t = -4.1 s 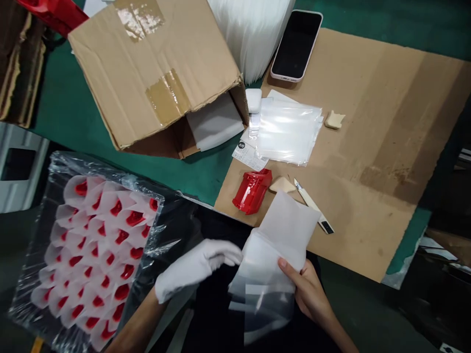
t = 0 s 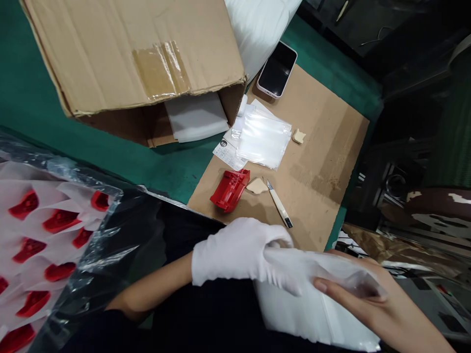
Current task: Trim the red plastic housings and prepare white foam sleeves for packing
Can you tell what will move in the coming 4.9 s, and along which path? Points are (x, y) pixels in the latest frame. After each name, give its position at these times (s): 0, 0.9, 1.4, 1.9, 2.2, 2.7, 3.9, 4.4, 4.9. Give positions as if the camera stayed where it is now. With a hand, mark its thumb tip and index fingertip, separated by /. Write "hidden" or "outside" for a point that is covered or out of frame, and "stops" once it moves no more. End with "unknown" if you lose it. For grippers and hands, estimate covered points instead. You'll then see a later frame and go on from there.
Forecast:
stack of translucent plastic bags: (318, 299) (309, 295) (301, 270) (342, 260) (342, 239) (283, 260) (274, 265) (289, 266) (282, 259)
left hand: (308, 298)/(282, 258) (298, 278)/(268, 258) (309, 253)/(276, 243) (278, 219)/(277, 211) (322, 251)/(316, 239) (274, 245)/(274, 249) (269, 259)/(260, 263) (280, 257)/(267, 270) (282, 254)/(281, 256)
right hand: (309, 280)/(307, 268) (301, 269)/(307, 279) (293, 265)/(289, 238) (351, 243)/(348, 236) (329, 236)/(338, 237) (300, 250)/(283, 256) (278, 257)/(275, 258) (295, 260)/(298, 251) (283, 249)/(285, 246)

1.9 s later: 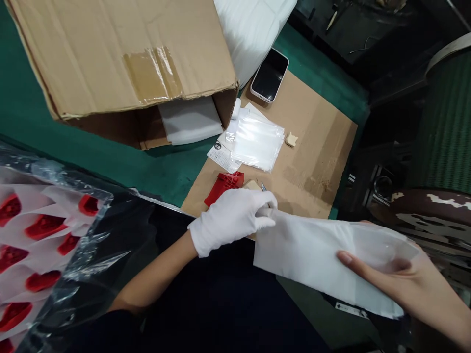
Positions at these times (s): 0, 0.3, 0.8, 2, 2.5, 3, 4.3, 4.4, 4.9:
stack of translucent plastic bags: (331, 260) (331, 239) (276, 262) (267, 266) (282, 267) (275, 260) (303, 242) (301, 238) (293, 209)
left hand: (271, 220)/(270, 213) (312, 251)/(307, 240) (267, 247)/(267, 251) (263, 260)/(253, 265) (272, 258)/(260, 272) (275, 255)/(274, 257) (281, 228)/(273, 236) (287, 230)/(277, 237) (299, 227)/(291, 236)
right hand: (339, 243)/(337, 236) (319, 237)/(328, 238) (291, 250)/(276, 257) (271, 259)/(268, 259) (287, 261)/(290, 252) (276, 250)/(278, 247) (307, 232)/(314, 257) (306, 228)/(314, 249) (310, 230)/(309, 231)

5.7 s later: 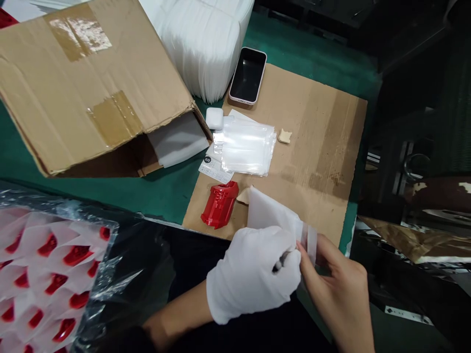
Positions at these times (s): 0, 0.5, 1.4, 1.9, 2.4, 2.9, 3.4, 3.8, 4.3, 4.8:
stack of translucent plastic bags: (278, 222) (277, 228) (280, 233) (278, 227) (273, 227) (280, 235) (278, 236) (274, 247) (278, 250) (284, 250)
left hand: (288, 248)/(279, 265) (278, 252)/(269, 264) (286, 257)/(279, 274) (282, 250)/(271, 263) (285, 256)/(274, 272) (280, 248)/(265, 263) (274, 240)/(261, 255) (267, 221)/(271, 217) (278, 222)/(279, 223) (280, 236)/(287, 206)
right hand: (299, 243)/(303, 260) (292, 252)/(292, 245) (291, 240)/(290, 236) (292, 250)/(295, 228) (287, 240)/(292, 253) (288, 244)/(286, 231) (283, 232)/(289, 242) (277, 234)/(281, 238) (274, 224)/(277, 217) (287, 228)/(281, 225)

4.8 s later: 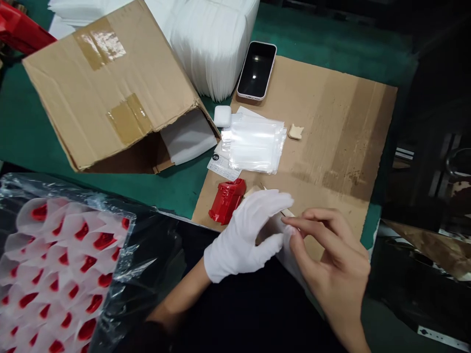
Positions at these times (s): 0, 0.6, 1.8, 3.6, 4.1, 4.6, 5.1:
stack of translucent plastic bags: (288, 250) (281, 249) (256, 238) (255, 238) (267, 231) (275, 231) (321, 193)
left hand: (285, 236)/(293, 204) (279, 229)/(280, 233) (265, 221)/(258, 196) unknown
right hand: (292, 228)/(285, 224) (281, 240)/(284, 238) (273, 215)/(275, 230) (275, 244)/(274, 247) (283, 215)/(282, 209) (306, 212)/(292, 217) (340, 179)/(337, 190)

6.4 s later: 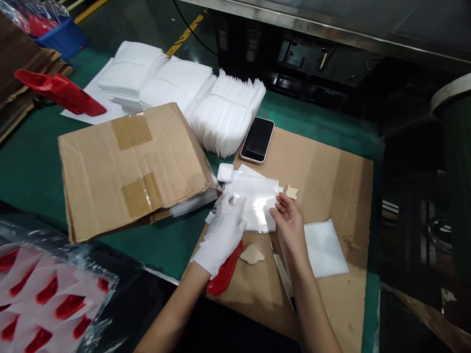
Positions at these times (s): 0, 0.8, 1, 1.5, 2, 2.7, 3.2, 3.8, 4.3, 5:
bunch of clear plastic bags: (255, 204) (255, 203) (255, 203) (274, 223) (261, 300) outside outside (254, 312) (273, 296) (277, 280)
left hand: (241, 220)/(246, 201) (239, 219)/(246, 200) (239, 217)/(246, 200) (260, 241)/(235, 203) (248, 286)/(240, 257) unknown
right hand: (272, 206)/(279, 193) (272, 209)/(275, 196) (268, 205)/(269, 199) (293, 223)/(294, 219) (281, 295)/(276, 261) outside outside (289, 261)/(299, 251) (303, 264)/(303, 266) (305, 277)/(304, 277)

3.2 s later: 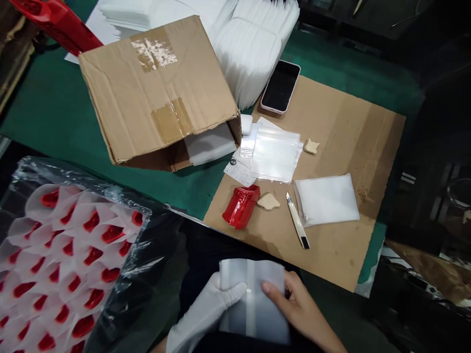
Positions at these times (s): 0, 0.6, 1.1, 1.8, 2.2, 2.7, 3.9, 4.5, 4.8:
bunch of clear plastic bags: (254, 299) (275, 240) (291, 231) (293, 223) (294, 218) (292, 217) stops
left hand: (251, 281)/(254, 275) (268, 232)/(267, 223) (292, 224)/(293, 220) (294, 219)/(290, 216) (286, 217)/(286, 212) (283, 215)/(283, 208) (280, 215)/(279, 208) (294, 227)/(285, 217) (291, 225)/(285, 218)
right hand: (264, 280)/(259, 278) (308, 205)/(319, 198) (322, 208)/(321, 210) (321, 221)/(320, 221) (323, 229)/(322, 226) (318, 228)/(316, 228) (315, 235)/(316, 229) (317, 234)/(318, 233) (318, 236)/(320, 235)

